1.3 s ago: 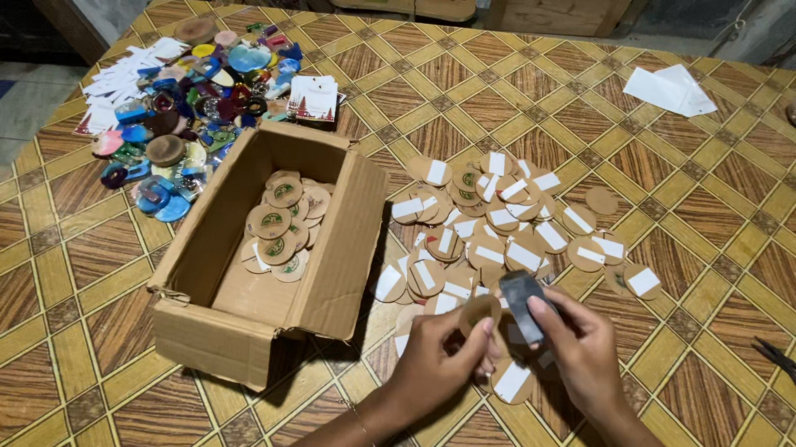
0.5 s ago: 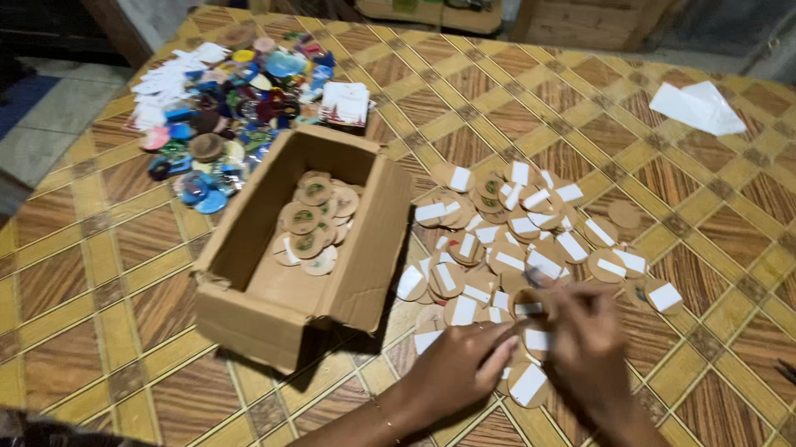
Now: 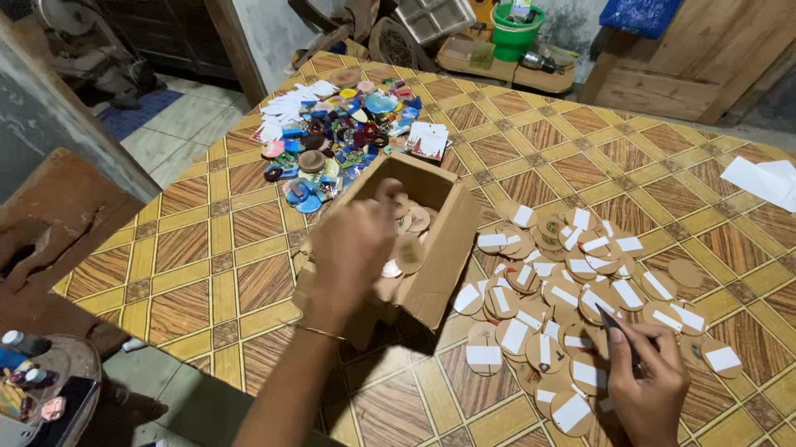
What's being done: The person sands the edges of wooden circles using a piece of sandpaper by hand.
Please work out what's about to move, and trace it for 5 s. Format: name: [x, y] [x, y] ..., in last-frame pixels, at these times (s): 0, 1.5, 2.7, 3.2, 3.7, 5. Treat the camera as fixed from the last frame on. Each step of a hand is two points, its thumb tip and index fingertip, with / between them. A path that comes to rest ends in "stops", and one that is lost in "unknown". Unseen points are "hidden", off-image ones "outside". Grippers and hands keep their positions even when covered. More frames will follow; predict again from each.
gray folded sandpaper: [616, 330] [627, 316] [553, 352] [565, 358] [558, 366] [569, 373]
wooden circle with white label: [403, 256] [362, 279] stops
plain-faced wooden circle: hidden [552, 301] [535, 333] [542, 339] [545, 348] [547, 361]
left hand: [394, 189]/[379, 249] [545, 290]/[550, 289] [532, 335]/[537, 327] [541, 342]/[547, 333] [540, 348]/[544, 336] [550, 364]/[563, 365]
right hand: [617, 332]/[620, 318] [633, 330]/[623, 310] [542, 385]/[562, 338] [583, 371]/[572, 342] [571, 382]/[561, 352] [584, 379]/[568, 362]

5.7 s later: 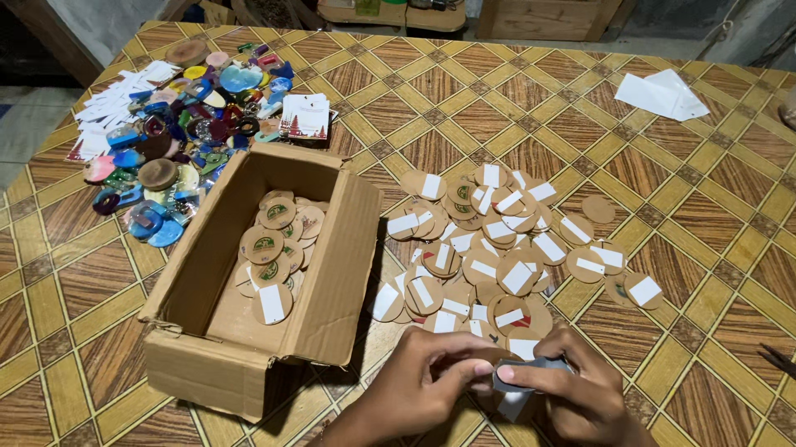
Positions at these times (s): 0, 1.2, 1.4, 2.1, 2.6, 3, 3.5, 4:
gray folded sandpaper: [517, 375] [514, 346] [506, 372] [521, 349] [508, 346] [495, 373] [505, 333] [498, 338]
left hand: [481, 364]/[503, 363] [496, 370]/[493, 357] [488, 367]/[492, 357] [505, 375]/[501, 356] [499, 371]/[495, 359] [482, 368]/[494, 343] [496, 357]/[501, 350] [486, 355]/[473, 374]
right hand: [532, 372]/[507, 372] [527, 369]/[522, 333] [504, 387]/[504, 362] [521, 365]/[515, 343] [522, 369]/[511, 341] [487, 383]/[481, 364] [502, 355]/[502, 325] [517, 358]/[499, 334]

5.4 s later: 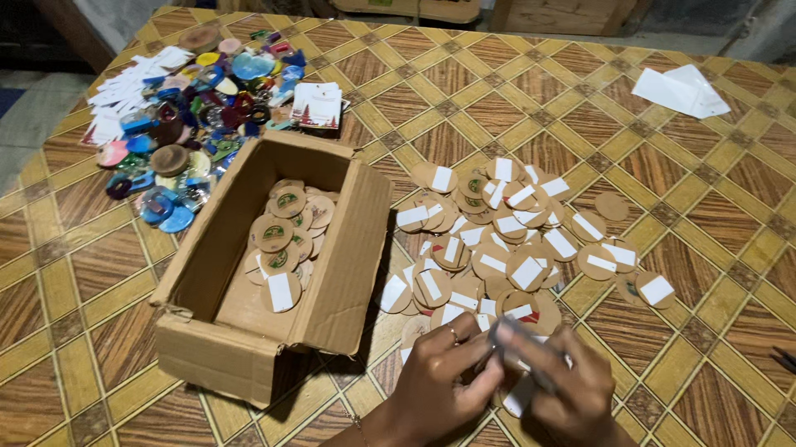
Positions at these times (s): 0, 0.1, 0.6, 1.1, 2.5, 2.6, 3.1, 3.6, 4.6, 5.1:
gray folded sandpaper: [509, 337] [518, 330] [505, 348] [518, 328] [510, 338] [502, 357] [508, 339] [510, 337] [519, 334] [501, 356]
left hand: [494, 354]/[494, 358] [500, 352]/[502, 350] [495, 354]/[510, 330] [501, 345]/[508, 352] [494, 366]/[477, 383] [487, 378]/[485, 383] [499, 371]/[485, 386] [497, 372]/[482, 384] [505, 371]/[493, 382] [491, 375]/[477, 385]
right hand: [503, 368]/[517, 367] [505, 367]/[530, 378] [519, 362]/[498, 337] [520, 350]/[512, 321] [520, 370]/[531, 393] [507, 374]/[493, 346] [513, 374]/[519, 380] [514, 366]/[500, 330] [527, 375]/[541, 393] [508, 376]/[495, 340]

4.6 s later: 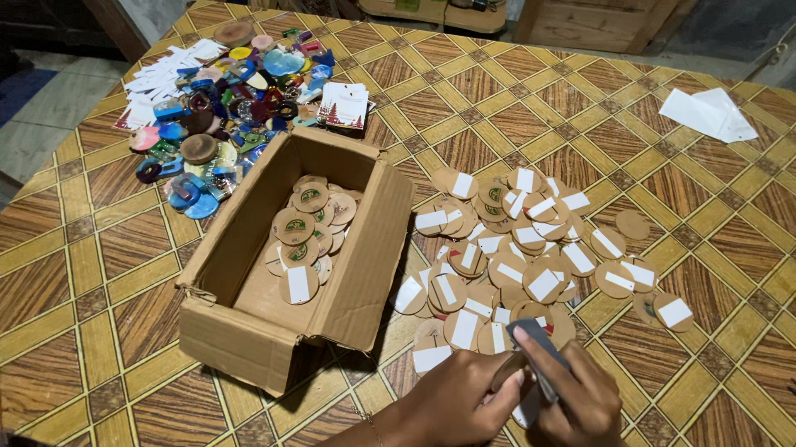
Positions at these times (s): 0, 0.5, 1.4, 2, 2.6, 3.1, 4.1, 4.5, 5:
gray folded sandpaper: [535, 344] [516, 364] [559, 316] [526, 367] [525, 380] [527, 378] [575, 342] [522, 331] [512, 357]
plain-faced wooden circle: [509, 369] [499, 380] [529, 365] [502, 392] [506, 408] [508, 413] [513, 337] [502, 323] [505, 329]
left hand: [519, 380]/[506, 391] [504, 383]/[489, 393] [522, 370]/[547, 361] [527, 397]/[524, 434] [536, 412]/outside [536, 417]/outside [508, 331]/[518, 327] [498, 322]/[502, 318] [496, 326]/[512, 321]
right hand: [543, 386]/[556, 404] [523, 385]/[511, 349] [557, 336]/[549, 306] [536, 384]/[516, 362] [527, 395]/[512, 376] [527, 395]/[512, 372] [571, 345]/[551, 316] [532, 350]/[531, 320] [506, 386]/[509, 347]

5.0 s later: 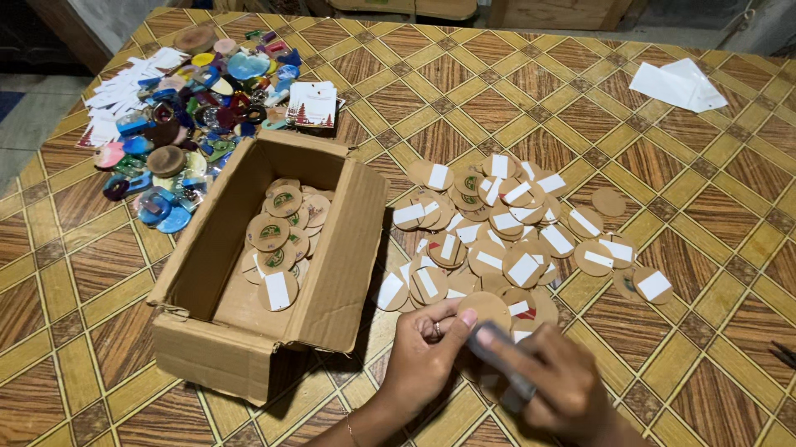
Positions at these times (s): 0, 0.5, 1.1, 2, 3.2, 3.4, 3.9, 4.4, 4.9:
gray folded sandpaper: [491, 344] [508, 338] [575, 302] [504, 391] [571, 296] [587, 292] [588, 290] [609, 278] [548, 289]
plain-faced wooden circle: [483, 317] [487, 321] [487, 322] [508, 354] [408, 245] [312, 226] [297, 244] [283, 261] [283, 261]
wooden circle with dark print and label: [524, 267] [524, 267] [524, 267] [524, 267] [524, 267] [524, 267] [524, 267] [517, 278] [509, 290]
left hand: [473, 314]/[490, 308] [479, 317]/[497, 308] [481, 318]/[504, 316] [504, 349]/[504, 375] [384, 269]/[385, 237] [301, 224]/[293, 211] [311, 212]/[315, 283] [531, 290]/[528, 281] [496, 277]/[499, 281]
right hand: [488, 373]/[487, 334] [517, 368]/[515, 324] [574, 312]/[553, 330] [499, 405]/[489, 379] [574, 298]/[554, 273] [583, 296]/[573, 312] [591, 294]/[575, 268] [608, 282]/[597, 253] [553, 313]/[553, 285]

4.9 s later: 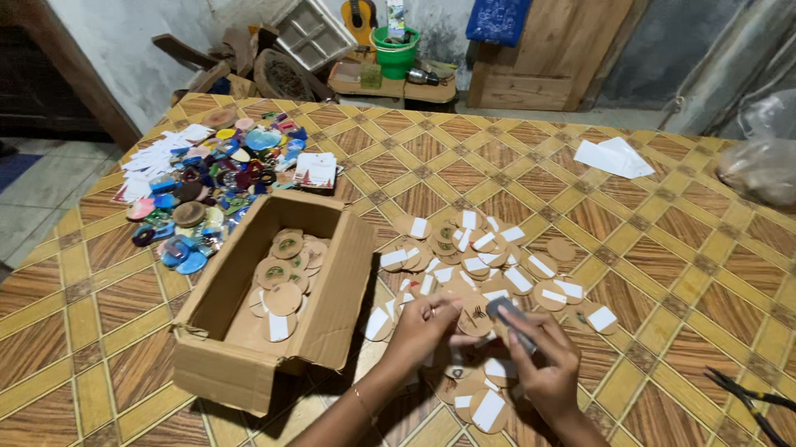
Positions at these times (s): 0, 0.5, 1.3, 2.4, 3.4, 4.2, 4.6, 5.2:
gray folded sandpaper: [506, 315] [485, 323] [483, 334] [495, 352] [481, 339] [473, 336] [476, 347] [491, 337]
wooden circle with dark print and label: [474, 315] [460, 329] [467, 339] [460, 345] [461, 339] [460, 345] [454, 357] [466, 345]
left hand: [462, 305]/[466, 310] [448, 330]/[460, 306] [467, 353]/[472, 326] [465, 355]/[467, 326] [463, 351]/[466, 323] [461, 355]/[468, 343] [464, 358]/[460, 375] [464, 354]/[471, 326]
right hand: [511, 336]/[510, 311] [489, 343]/[482, 324] [481, 348]/[480, 318] [486, 349]/[495, 354] [477, 348]/[468, 325] [470, 358]/[468, 323] [473, 365]/[475, 337] [485, 348]/[478, 318]

